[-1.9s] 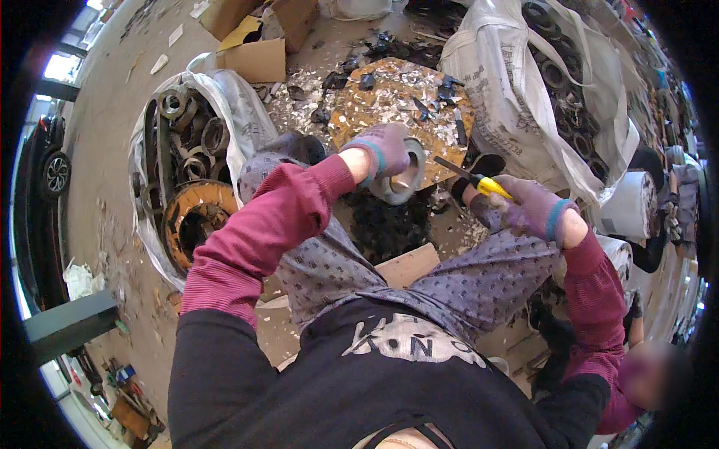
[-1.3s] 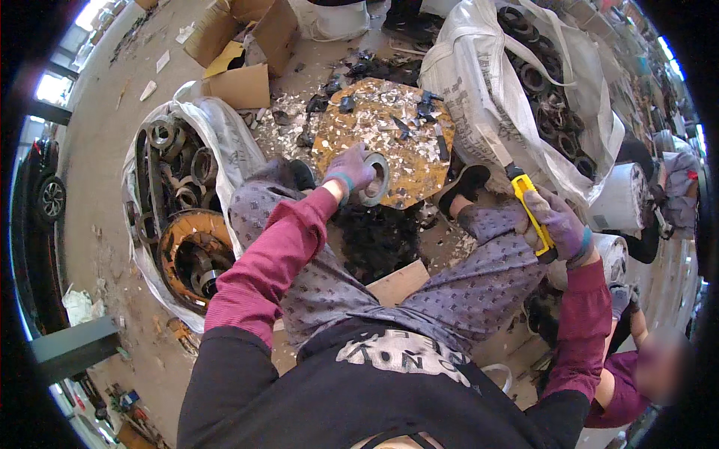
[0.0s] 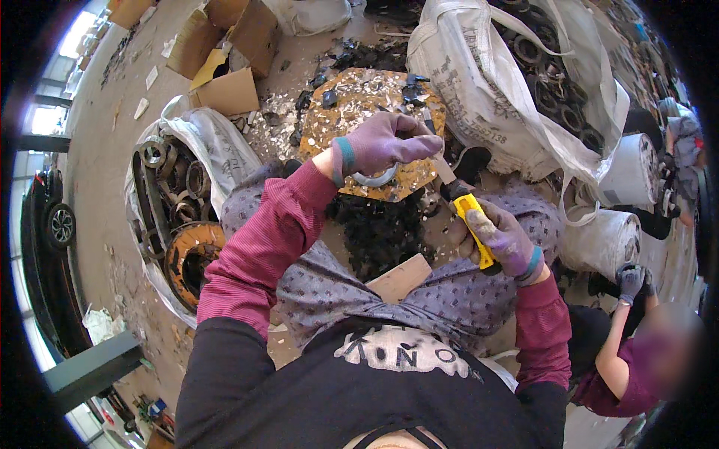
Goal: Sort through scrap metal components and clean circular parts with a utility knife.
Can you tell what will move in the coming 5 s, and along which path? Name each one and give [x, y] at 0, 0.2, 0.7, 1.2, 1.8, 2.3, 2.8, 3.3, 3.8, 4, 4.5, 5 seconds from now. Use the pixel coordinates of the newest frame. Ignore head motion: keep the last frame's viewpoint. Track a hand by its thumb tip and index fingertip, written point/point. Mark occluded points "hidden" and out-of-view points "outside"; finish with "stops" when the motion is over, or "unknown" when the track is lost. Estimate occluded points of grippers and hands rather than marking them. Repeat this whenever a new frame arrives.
grey metal ring: [376, 177] [376, 177] [376, 177] [376, 177] [378, 164] [390, 172] stops
yellow utility knife: [471, 218] [474, 226] [470, 230] [468, 222] [441, 199] [447, 199] [452, 199] [452, 199] [452, 193] [454, 186] stops
left hand: [433, 144]/[431, 143] [435, 154]/[432, 159] [442, 179]/[441, 180] [384, 129]/[393, 128] [367, 159]/[359, 149] [382, 166]/[378, 135] [387, 174]/[379, 148] stops
right hand: [475, 216]/[458, 212] [478, 225]/[462, 224] [473, 222]/[459, 229] [471, 214]/[458, 196] [432, 183]/[432, 169] [445, 179]/[438, 167] [466, 169]/[440, 166] [468, 167]/[441, 163] [456, 198]/[458, 152] [459, 189]/[460, 151] stops

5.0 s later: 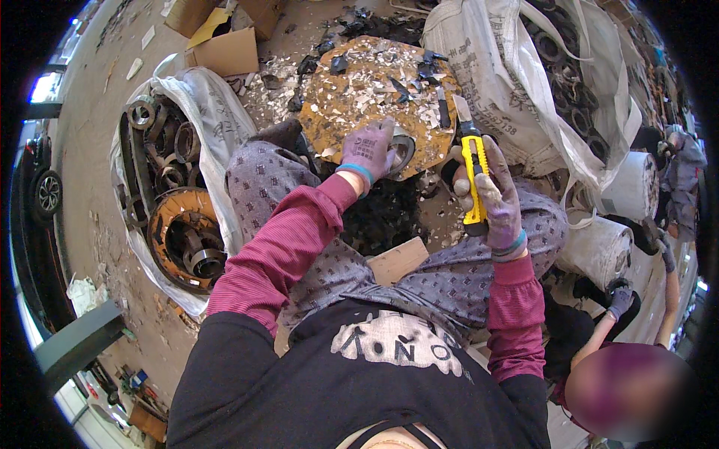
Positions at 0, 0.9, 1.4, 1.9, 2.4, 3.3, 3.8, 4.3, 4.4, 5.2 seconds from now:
grey metal ring: [400, 150] [399, 150] [395, 153] [398, 153] [399, 152] [402, 141] [402, 135] [399, 134] [401, 133] [395, 134]
yellow utility knife: [473, 173] [474, 178] [439, 167] [438, 164] [440, 165] [440, 141] [439, 142] [437, 141] [438, 141] [431, 138]
right hand: [483, 177]/[486, 138] [485, 165]/[480, 141] [450, 178]/[433, 144] [456, 169]/[423, 139] [454, 169]/[423, 141] [461, 161]/[425, 131] [457, 153]/[449, 141] [456, 159]/[443, 138] [454, 157]/[443, 141] [444, 150]/[440, 139]

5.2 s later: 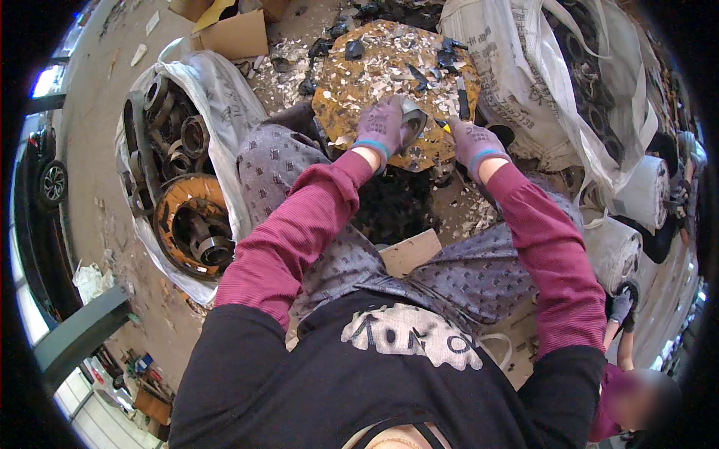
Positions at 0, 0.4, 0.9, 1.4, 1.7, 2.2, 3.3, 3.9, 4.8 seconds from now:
yellow utility knife: [448, 129] [451, 134] [460, 145] [464, 150] [467, 141] [460, 153] [466, 147] [462, 138] [444, 116]
right hand: [462, 142]/[457, 130] [464, 148]/[461, 137] [468, 159]/[465, 142] [477, 167]/[470, 149] [475, 157]/[472, 140] [469, 167]/[470, 156] [477, 165]/[473, 146] [476, 153]/[471, 137] [448, 129]/[445, 110]

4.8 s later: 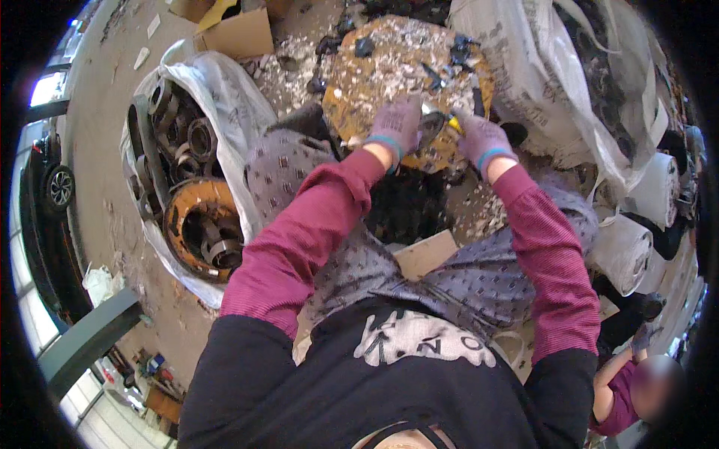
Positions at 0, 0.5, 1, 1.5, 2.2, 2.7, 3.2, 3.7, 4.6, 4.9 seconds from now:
left hand: [415, 131]/[411, 108] [417, 139]/[414, 119] [415, 139]/[411, 122] [420, 139]/[414, 118] [421, 136]/[416, 114] [421, 135]/[409, 108] [438, 137]/[421, 115] [440, 145]/[430, 124] stops
right hand: [459, 137]/[456, 118] [449, 145]/[446, 119] [463, 152]/[450, 125] [459, 141]/[451, 125] [455, 147]/[456, 131] [458, 140]/[459, 125] [469, 137]/[462, 124] [468, 146]/[466, 136] stops

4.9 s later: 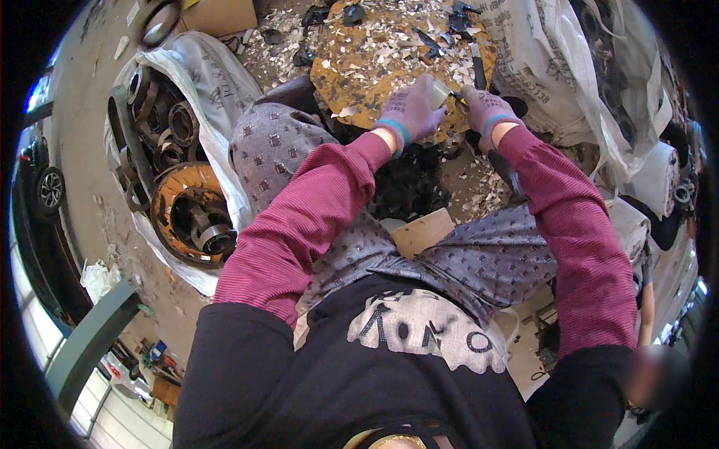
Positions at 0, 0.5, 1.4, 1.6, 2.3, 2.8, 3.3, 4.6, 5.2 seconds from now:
grey metal ring: [437, 95] [429, 89] [442, 91] [438, 91] [433, 96] [433, 96] [422, 101] [436, 83] [403, 79]
yellow utility knife: [461, 99] [461, 92] [463, 90] [460, 97] [454, 94] [456, 103] [445, 95] [459, 89] [478, 163]
left hand: [445, 108]/[429, 83] [439, 103]/[420, 73] [431, 69]/[429, 98] [428, 72]/[425, 98] [427, 73]/[418, 101] [426, 76]/[416, 103] [413, 67]/[402, 89] [431, 67]/[421, 85] [384, 45]/[395, 64]
right hand: [475, 107]/[471, 100] [470, 105]/[464, 93] [477, 105]/[476, 89] [469, 109]/[465, 99] [475, 110]/[468, 94] [455, 114]/[455, 105] [460, 110]/[456, 97] [470, 107]/[468, 95] [463, 132]/[454, 146]

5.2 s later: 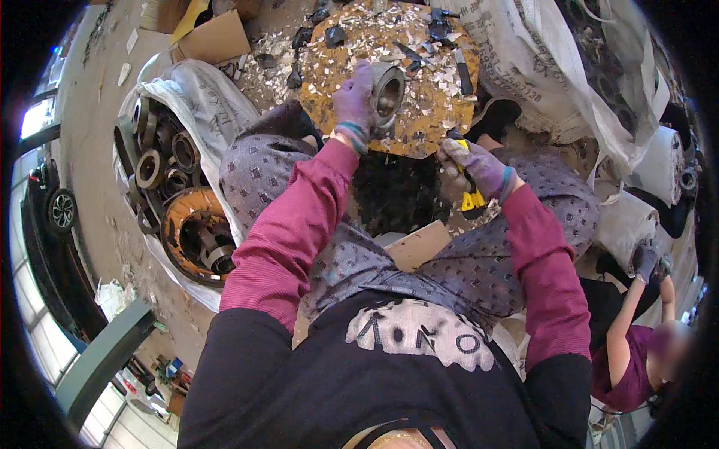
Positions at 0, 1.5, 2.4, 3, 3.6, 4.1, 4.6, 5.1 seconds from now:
grey metal ring: [386, 94] [364, 151] [387, 161] [386, 135] [436, 179] [368, 167] [425, 156] [638, 218]
yellow utility knife: [466, 172] [440, 102] [448, 94] [409, 94] stops
left hand: [363, 62]/[377, 79] [327, 115]/[356, 116] [354, 123]/[384, 130] [341, 95]/[377, 93] [413, 119]/[459, 136] [341, 130]/[369, 131] [401, 102]/[429, 100] [590, 78]/[583, 95]
right hand: [449, 141]/[443, 157] [444, 107]/[430, 84] [441, 114]/[443, 89] [455, 101]/[436, 92] [463, 169]/[476, 131] [446, 142]/[438, 135] [468, 176]/[448, 130] [627, 239]/[644, 222]

